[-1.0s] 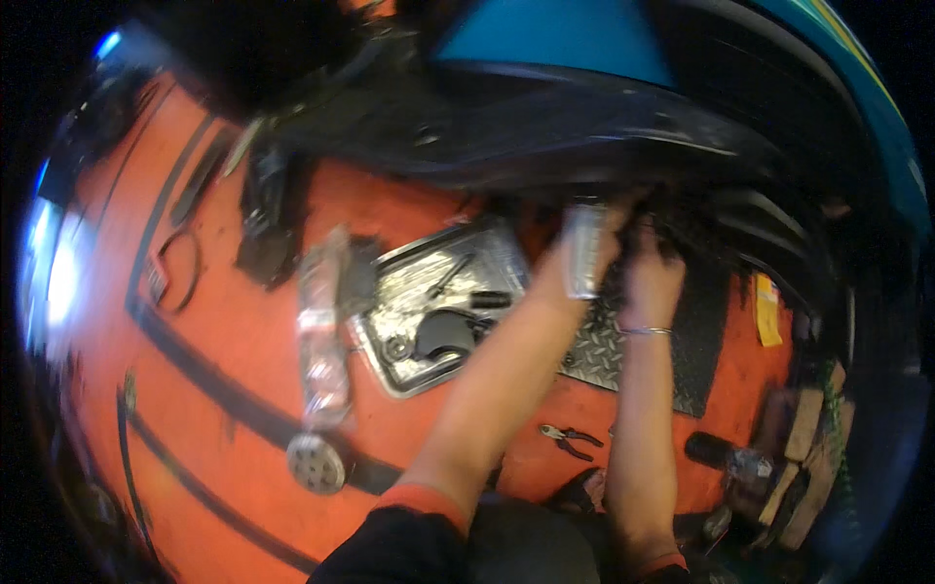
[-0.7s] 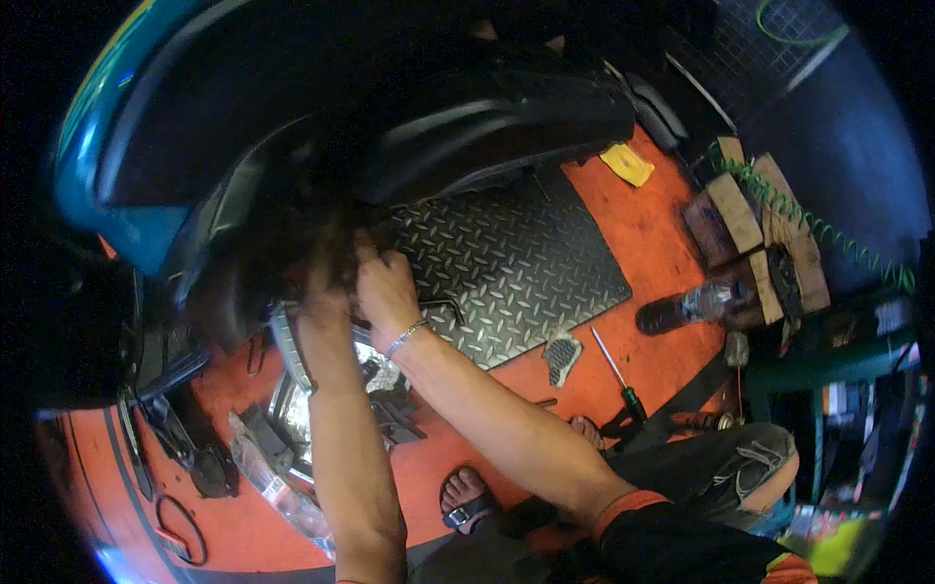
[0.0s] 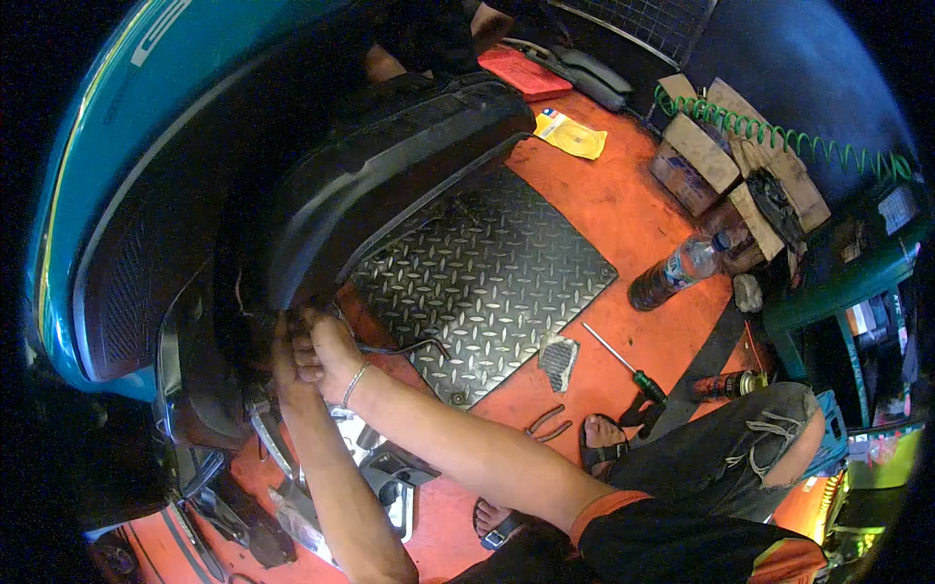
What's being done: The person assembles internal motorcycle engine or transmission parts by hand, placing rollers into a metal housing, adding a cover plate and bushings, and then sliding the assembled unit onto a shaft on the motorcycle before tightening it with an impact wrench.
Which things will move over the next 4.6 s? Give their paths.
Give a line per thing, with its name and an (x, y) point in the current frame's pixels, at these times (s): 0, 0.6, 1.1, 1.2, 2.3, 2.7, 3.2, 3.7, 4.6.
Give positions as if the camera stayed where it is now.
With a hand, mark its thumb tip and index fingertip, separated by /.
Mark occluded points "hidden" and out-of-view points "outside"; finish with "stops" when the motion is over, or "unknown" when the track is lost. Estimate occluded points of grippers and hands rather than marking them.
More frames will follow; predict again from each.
left hand: (286, 320)/(299, 304) (286, 311)/(302, 297) (291, 300)/(302, 290) (286, 296)/(297, 286) (271, 317)/(291, 303) (275, 342)/(307, 332) (277, 380)/(316, 373) (319, 401)/(359, 408) (329, 441)/(364, 445)
right hand: (303, 309)/(294, 324) (285, 320)/(288, 318) (336, 331)/(347, 318) (446, 355)/(463, 337) (649, 436)/(655, 420) (614, 386)/(617, 381) (553, 306)/(552, 306) (544, 193)/(546, 190) (513, 128)/(529, 100)

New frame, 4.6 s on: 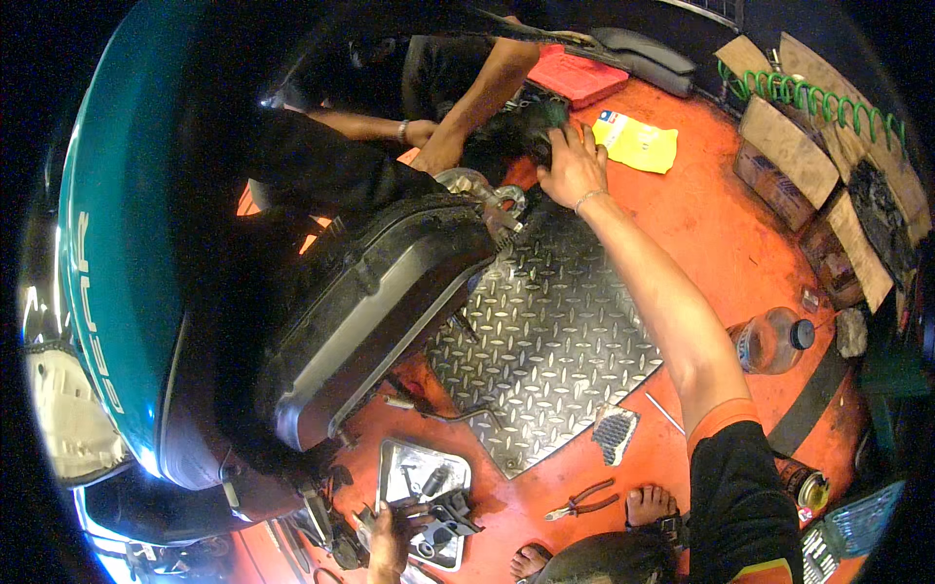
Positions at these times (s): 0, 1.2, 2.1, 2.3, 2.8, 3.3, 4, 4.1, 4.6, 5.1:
black cordless impact wrench: (529, 131) (647, 220) (588, 382) (519, 437) (497, 446) (506, 432) (501, 437) (514, 465) (518, 473) (511, 461)
black impact socket: (435, 480) (427, 482) (395, 371) (394, 380) (446, 371) hidden hidden hidden hidden hidden
left hand: (379, 502)/(415, 502) (390, 495)/(403, 494) (338, 402)/(334, 392) (332, 404)/(331, 387) (350, 386)/(345, 378) (353, 388)/(354, 377) (367, 389)/(366, 379) (377, 387)/(379, 378) (370, 391)/(361, 378) (380, 385)/(373, 371)
right hand: (545, 169)/(556, 128) (648, 225)/(648, 206) (548, 450)/(561, 435) (486, 489)/(486, 466) (465, 464)/(465, 450) (460, 441)/(460, 427) (460, 448)/(459, 434) stops

